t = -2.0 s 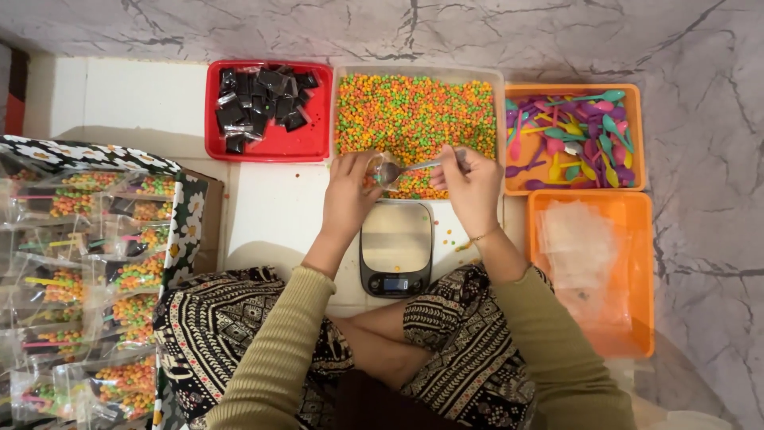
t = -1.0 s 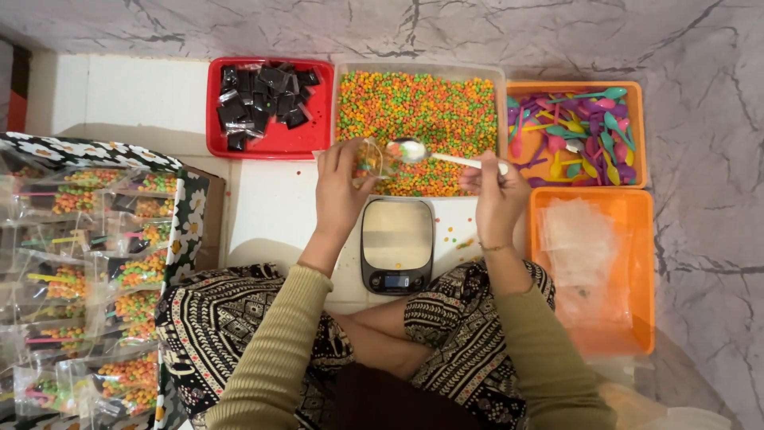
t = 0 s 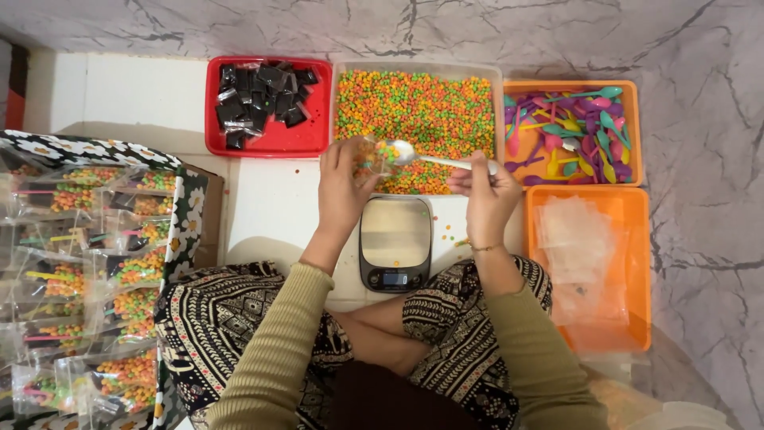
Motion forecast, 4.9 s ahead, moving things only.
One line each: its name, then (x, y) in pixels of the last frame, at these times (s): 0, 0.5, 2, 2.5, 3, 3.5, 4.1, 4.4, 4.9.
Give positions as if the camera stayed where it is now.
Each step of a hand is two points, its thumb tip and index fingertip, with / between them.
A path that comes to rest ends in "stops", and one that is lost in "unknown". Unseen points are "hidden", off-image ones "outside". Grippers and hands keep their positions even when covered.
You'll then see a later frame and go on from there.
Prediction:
metal spoon: (437, 160) (430, 170) (400, 168) stops
small clear plastic bag: (370, 160) (356, 191) (392, 226) (392, 226) (388, 221) (303, 219) (202, 186) (189, 191) (192, 268)
small black sachet: hidden hidden hidden hidden hidden hidden hidden (304, 82) (231, 246)
left hand: (379, 180)/(362, 138) (389, 208)/(341, 174) (322, 270)/(285, 239) (325, 267)/(292, 236) (335, 268)/(307, 233) (343, 226)/(314, 179) (260, 194)/(209, 178) (250, 192)/(195, 179) (277, 251)/(220, 223)
right hand: (480, 155)/(463, 162) (451, 168)/(444, 170) (460, 224)/(458, 214) (447, 219)/(448, 210) (423, 220)/(430, 215) (323, 212)/(332, 187) (313, 93)/(304, 81) (308, 101)/(309, 96) (244, 244)/(226, 236)

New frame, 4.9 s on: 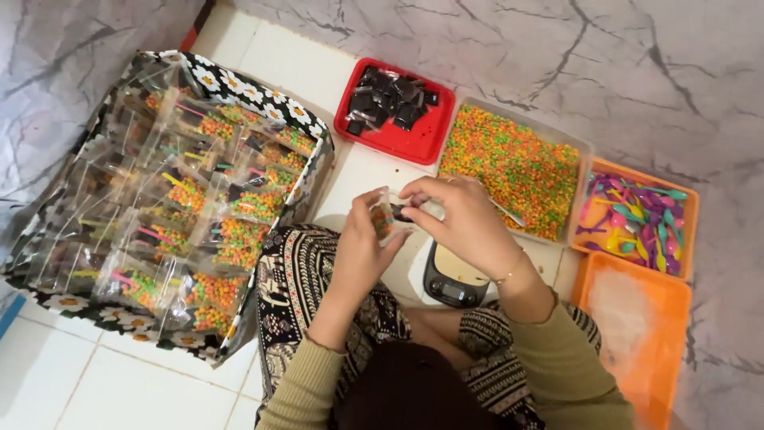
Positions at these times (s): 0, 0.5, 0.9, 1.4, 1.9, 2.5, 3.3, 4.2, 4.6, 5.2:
small clear plastic bag: (387, 216) (429, 303) (485, 366) outside outside outside outside outside outside outside
small black sachet: (402, 213) (437, 278) (473, 320) (488, 371) (502, 412) (509, 423) (470, 415) (469, 413) (467, 410) (458, 406)
left hand: (412, 234)/(377, 195) (452, 305)/(427, 256) (489, 345)/(477, 303) (494, 407)/(499, 360) (495, 399)/(504, 391) (510, 422)/(518, 408) (497, 411)/(509, 411) (478, 405)/(486, 399) (477, 407)/(479, 401) (464, 414)/(468, 407)
right hand: (413, 215)/(404, 203) (438, 281)/(447, 267) (498, 342)/(483, 335) (513, 398)/(497, 389) outside/(507, 429) (523, 427)/(539, 418) (511, 425)/(516, 425) (486, 408)/(490, 408) (475, 403)/(484, 396) (477, 403)/(484, 406)

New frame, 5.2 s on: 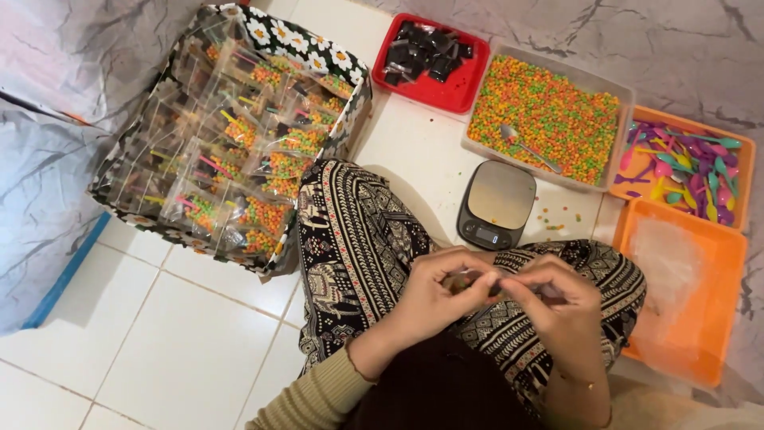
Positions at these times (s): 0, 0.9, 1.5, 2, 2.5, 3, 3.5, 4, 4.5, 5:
small clear plastic bag: (489, 285) (307, 85) (327, 90) hidden hidden hidden hidden hidden hidden hidden
small black sachet: (487, 284) (290, 77) (317, 86) hidden hidden hidden hidden hidden hidden hidden
small clear plastic bag: hidden hidden hidden hidden hidden hidden (617, 223) (581, 230) (571, 219) (562, 216)
left hand: (492, 285)/(496, 279) (274, 67)/(282, 64) (323, 96)/(319, 98) (341, 68)/(316, 43) (532, 179)/(516, 143) (521, 219)/(516, 194) (597, 224)/(589, 213) (557, 229)/(562, 223) (571, 255)/(568, 254) (580, 255)/(570, 255)
right hand: (506, 288)/(512, 288) (590, 291)/(599, 266) (576, 273)/(580, 252) (577, 267)/(578, 248) (712, 284)/(715, 281) (636, 238)/(641, 226) (628, 246)/(651, 232) (566, 262)/(595, 238) (575, 270)/(588, 244) (562, 267)/(588, 239)

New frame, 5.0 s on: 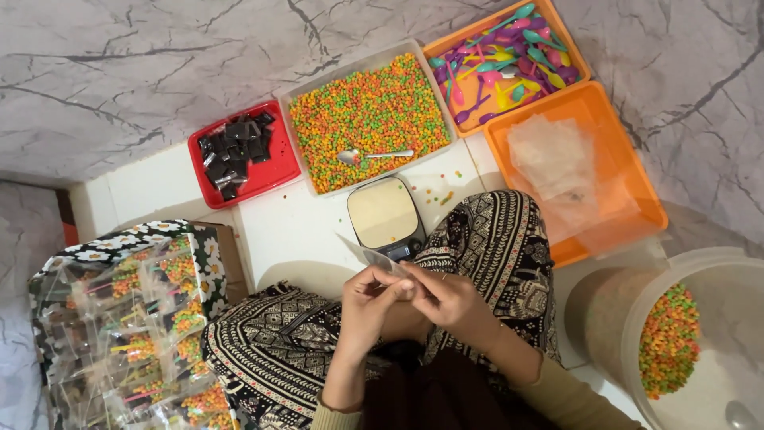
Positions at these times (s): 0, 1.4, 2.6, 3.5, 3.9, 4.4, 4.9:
metal spoon: (376, 155) (376, 155) (376, 155) (376, 155) (381, 161) (382, 55) (425, 109)
small clear plastic bag: (374, 259) (426, 239) (409, 178) (339, 206) (320, 186) (325, 190) (322, 193)
small purple plastic spoon: hidden hidden (461, 111) (345, 206) (325, 186) (331, 189) (328, 193)
left hand: (407, 284)/(402, 289) (437, 266)/(428, 209) (430, 193)/(401, 152) (365, 214)/(324, 186) (343, 193)/(302, 167) (350, 198)/(309, 171) (348, 201)/(306, 176)
right hand: (414, 292)/(407, 260) (442, 230)/(443, 221) (484, 122)/(486, 117) (419, 139)/(417, 134) (403, 155)/(407, 154) (393, 47)/(396, 56) (423, 85)/(426, 85)

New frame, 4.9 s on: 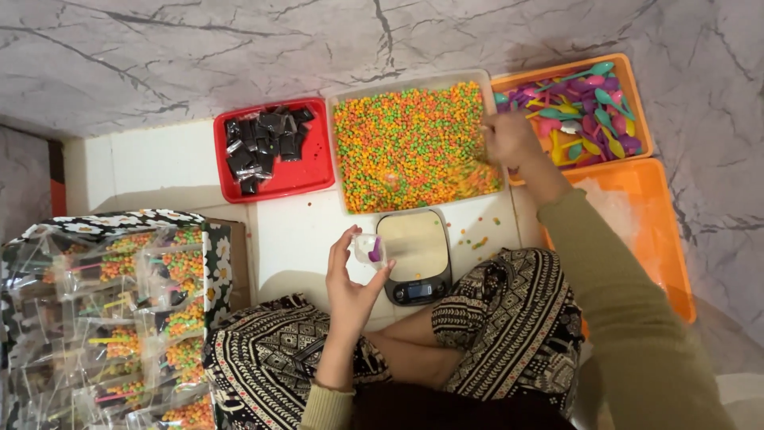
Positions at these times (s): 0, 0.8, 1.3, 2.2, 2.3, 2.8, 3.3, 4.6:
metal spoon: (480, 159) (442, 130) (424, 118) (432, 138) (434, 130) (448, 137) (418, 183) (441, 146)
small clear plastic bag: (369, 248) (371, 172) (371, 159) (357, 173) (366, 172) (369, 163) (355, 169) (359, 167)
small purple plastic spoon: (375, 250) (373, 172) (377, 157) (359, 172) (365, 171) (363, 169) (360, 167) (368, 162)
left hand: (395, 264)/(355, 225) (383, 191)/(361, 159) (385, 171)/(363, 144) (375, 190)/(345, 149) (382, 189)/(354, 148) (382, 167)/(371, 156) (375, 183)/(344, 154) (379, 176)/(350, 154)
right hand: (484, 134)/(486, 132) (476, 107)/(471, 116) (453, 110)/(446, 111) (470, 123)/(460, 129) (472, 110)/(461, 120) (475, 136)/(465, 135) (436, 170)/(430, 175) (456, 143)/(450, 147)

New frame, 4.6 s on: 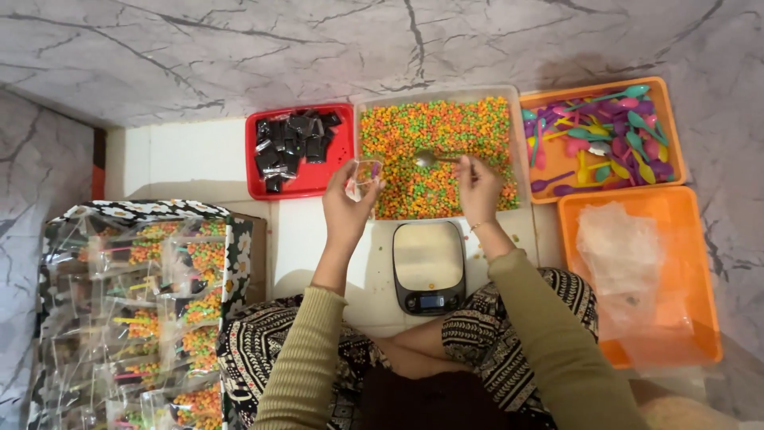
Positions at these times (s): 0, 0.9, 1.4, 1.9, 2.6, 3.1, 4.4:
metal spoon: (448, 160) (413, 159) (454, 176) (439, 175) (456, 174) (448, 198) (448, 198)
small clear plastic bag: (364, 177) (376, 179) (362, 180) (364, 184) (364, 204) (382, 272) (405, 267)
left hand: (383, 187)/(356, 163) (400, 194)/(366, 163) (374, 183)/(365, 172) (386, 196)/(351, 169) (388, 205)/(358, 186) (412, 272)/(373, 246) (372, 307)/(339, 281)
right hand: (463, 157)/(457, 160) (432, 145)/(424, 154) (467, 165)/(462, 176) (483, 164)/(473, 169) (492, 182)/(478, 192) (400, 304)/(399, 268) (475, 264)/(472, 243)

